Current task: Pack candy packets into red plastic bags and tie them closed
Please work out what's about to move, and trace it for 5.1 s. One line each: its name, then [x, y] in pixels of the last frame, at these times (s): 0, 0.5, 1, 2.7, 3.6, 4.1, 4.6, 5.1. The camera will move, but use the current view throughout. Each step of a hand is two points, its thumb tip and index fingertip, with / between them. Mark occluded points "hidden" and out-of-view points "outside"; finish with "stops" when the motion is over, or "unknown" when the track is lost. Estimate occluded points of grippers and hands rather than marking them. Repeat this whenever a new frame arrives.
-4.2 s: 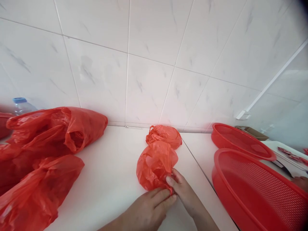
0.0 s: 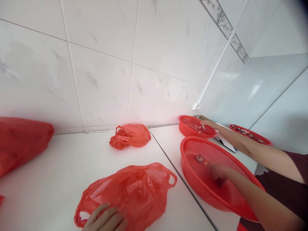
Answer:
red plastic bag: hidden hidden [141, 198] [142, 203] [137, 214] [133, 214] [106, 177] [113, 171]
handful of dark red candy packets: hidden hidden [196, 157] [137, 198] [137, 198] [134, 203] [103, 187] hidden
red and white candy packet: hidden hidden hidden [191, 151] [128, 221] [125, 221] hidden hidden

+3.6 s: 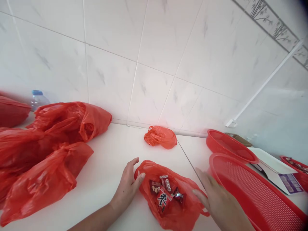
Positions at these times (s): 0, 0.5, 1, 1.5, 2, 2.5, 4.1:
red plastic bag: [169, 198] [169, 197] [159, 157] [161, 155] [166, 154] [164, 170] [161, 171]
handful of dark red candy packets: [167, 189] [166, 189] [151, 164] hidden hidden hidden hidden
left hand: [142, 172]/[139, 160] [144, 163]/[142, 165] [133, 140]/[130, 143] [130, 137]/[129, 133] [160, 126]/[156, 116] [166, 150]/[173, 147] [157, 152]/[159, 156]
right hand: [196, 189]/[198, 172] [200, 189]/[200, 197] [204, 144]/[203, 145] [202, 136]/[203, 137] [198, 136]/[191, 133] [164, 151]/[167, 155] [173, 145]/[166, 142]

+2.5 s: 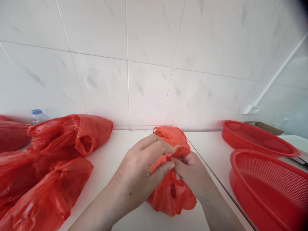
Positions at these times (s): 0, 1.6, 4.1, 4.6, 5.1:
left hand: [169, 165]/[178, 159] [160, 164]/[162, 171] [95, 199]/[112, 178] [179, 183]/[194, 175] [152, 140]/[150, 137]
right hand: [167, 163]/[172, 167] [179, 152]/[170, 150] [176, 156]/[174, 157] [172, 151]/[176, 141] [175, 147]/[175, 144]

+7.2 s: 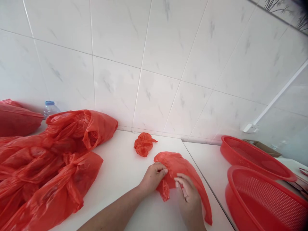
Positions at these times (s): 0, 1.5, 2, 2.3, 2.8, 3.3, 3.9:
red plastic bag: [180, 173] [189, 185] [173, 195] [172, 201] [179, 216] [177, 208] [170, 195]
left hand: [167, 169]/[165, 177] [175, 166]/[178, 170] [152, 182]/[161, 175] [148, 201]/[165, 189] [164, 203]/[177, 192] outside/[166, 219] [144, 211]/[151, 198]

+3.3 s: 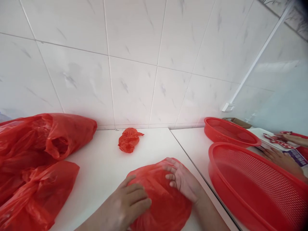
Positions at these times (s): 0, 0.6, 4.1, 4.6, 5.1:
red plastic bag: [161, 196] [155, 185] [158, 186] [159, 185] [156, 186]
left hand: [149, 229]/[149, 211] [131, 207]/[136, 193] [100, 183]/[109, 181] [112, 193]/[115, 191] [107, 228]/[117, 189]
right hand: [177, 163]/[169, 161] [180, 163]/[174, 165] unknown

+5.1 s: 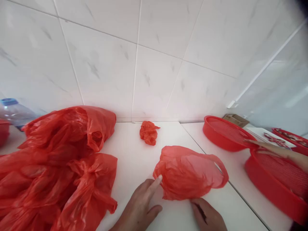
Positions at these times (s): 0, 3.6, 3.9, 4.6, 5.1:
red plastic bag: [187, 173] hidden [205, 179] [198, 180] [190, 179]
handful of red candy packets: hidden hidden [241, 143] [193, 172] [186, 171]

